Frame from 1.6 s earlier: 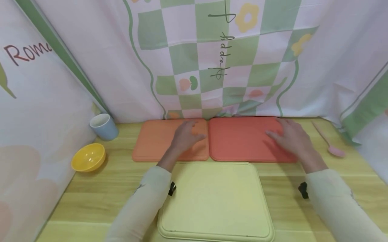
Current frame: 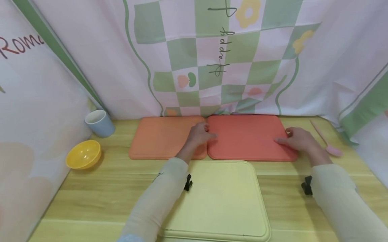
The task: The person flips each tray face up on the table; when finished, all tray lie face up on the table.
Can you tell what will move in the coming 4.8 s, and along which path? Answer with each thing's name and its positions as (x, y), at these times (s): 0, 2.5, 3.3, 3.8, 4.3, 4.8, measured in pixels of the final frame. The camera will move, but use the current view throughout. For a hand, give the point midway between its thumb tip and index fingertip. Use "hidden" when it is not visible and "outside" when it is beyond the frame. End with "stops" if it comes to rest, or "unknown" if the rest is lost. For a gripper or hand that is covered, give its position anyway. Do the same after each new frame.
red plastic tray: (250, 137) (254, 136) (254, 132) (251, 128) (252, 122) (253, 113)
left hand: (222, 130) (221, 126) (220, 122) (217, 118) (215, 113) (210, 104)
right hand: (290, 134) (301, 132) (302, 129) (298, 123) (299, 120) (300, 120)

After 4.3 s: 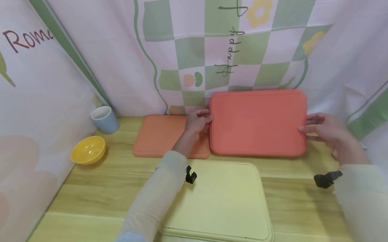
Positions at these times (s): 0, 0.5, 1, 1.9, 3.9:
red plastic tray: (258, 124) (260, 115) (261, 115) (260, 123) (257, 130)
left hand: (220, 114) (217, 104) (214, 108) (217, 121) (221, 127)
right hand: (307, 123) (308, 123) (309, 118) (315, 122) (306, 125)

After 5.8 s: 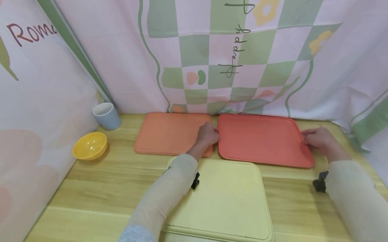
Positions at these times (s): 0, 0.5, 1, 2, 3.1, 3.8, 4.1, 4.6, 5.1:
left hand: (227, 136) (227, 134) (226, 131) (206, 127) (176, 128) (158, 127) (152, 127) (147, 129) (150, 128)

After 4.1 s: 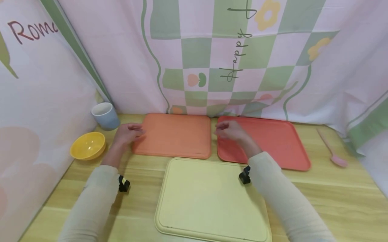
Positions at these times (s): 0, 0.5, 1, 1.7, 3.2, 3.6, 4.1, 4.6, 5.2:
orange plastic tray: (174, 135) (174, 135) (174, 135) (174, 135) (172, 133) (171, 131) (170, 128) (170, 119) (165, 113)
left hand: (151, 129) (146, 130) (149, 130) (149, 130) (145, 129) (144, 128) (142, 125) (138, 116) (130, 112)
right hand: (224, 128) (223, 128) (223, 129) (219, 128) (217, 128) (216, 126) (216, 123) (217, 116) (216, 112)

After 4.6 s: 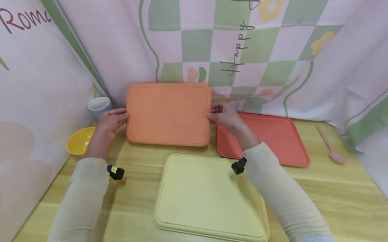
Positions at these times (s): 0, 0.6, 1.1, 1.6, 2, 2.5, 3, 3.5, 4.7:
orange plastic tray: (169, 114) (164, 109) (162, 117) (169, 116) (168, 118) (169, 124) (172, 126) (171, 128) (172, 130)
left hand: (136, 111) (128, 107) (131, 112) (137, 121) (137, 120) (139, 120) (142, 120) (142, 123) (145, 124)
right hand: (217, 111) (216, 107) (217, 112) (216, 107) (220, 107) (220, 117) (220, 121) (218, 123) (217, 126)

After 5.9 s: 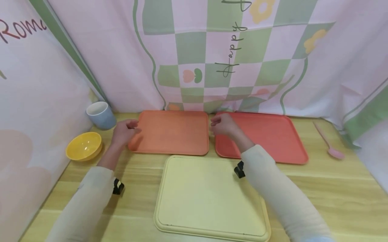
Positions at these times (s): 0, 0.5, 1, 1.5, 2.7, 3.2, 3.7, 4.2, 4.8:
pale yellow plastic tray: (212, 196) (212, 196) (212, 196) (212, 196) (212, 196) (211, 196) (212, 196) (213, 190) (209, 169)
left hand: (147, 126) (165, 139) (173, 153) (173, 159) (176, 164) (179, 161) (178, 161) (176, 156) (170, 134)
right hand: (217, 126) (229, 126) (245, 139) (256, 152) (261, 169) (260, 167) (260, 168) (261, 158) (266, 137)

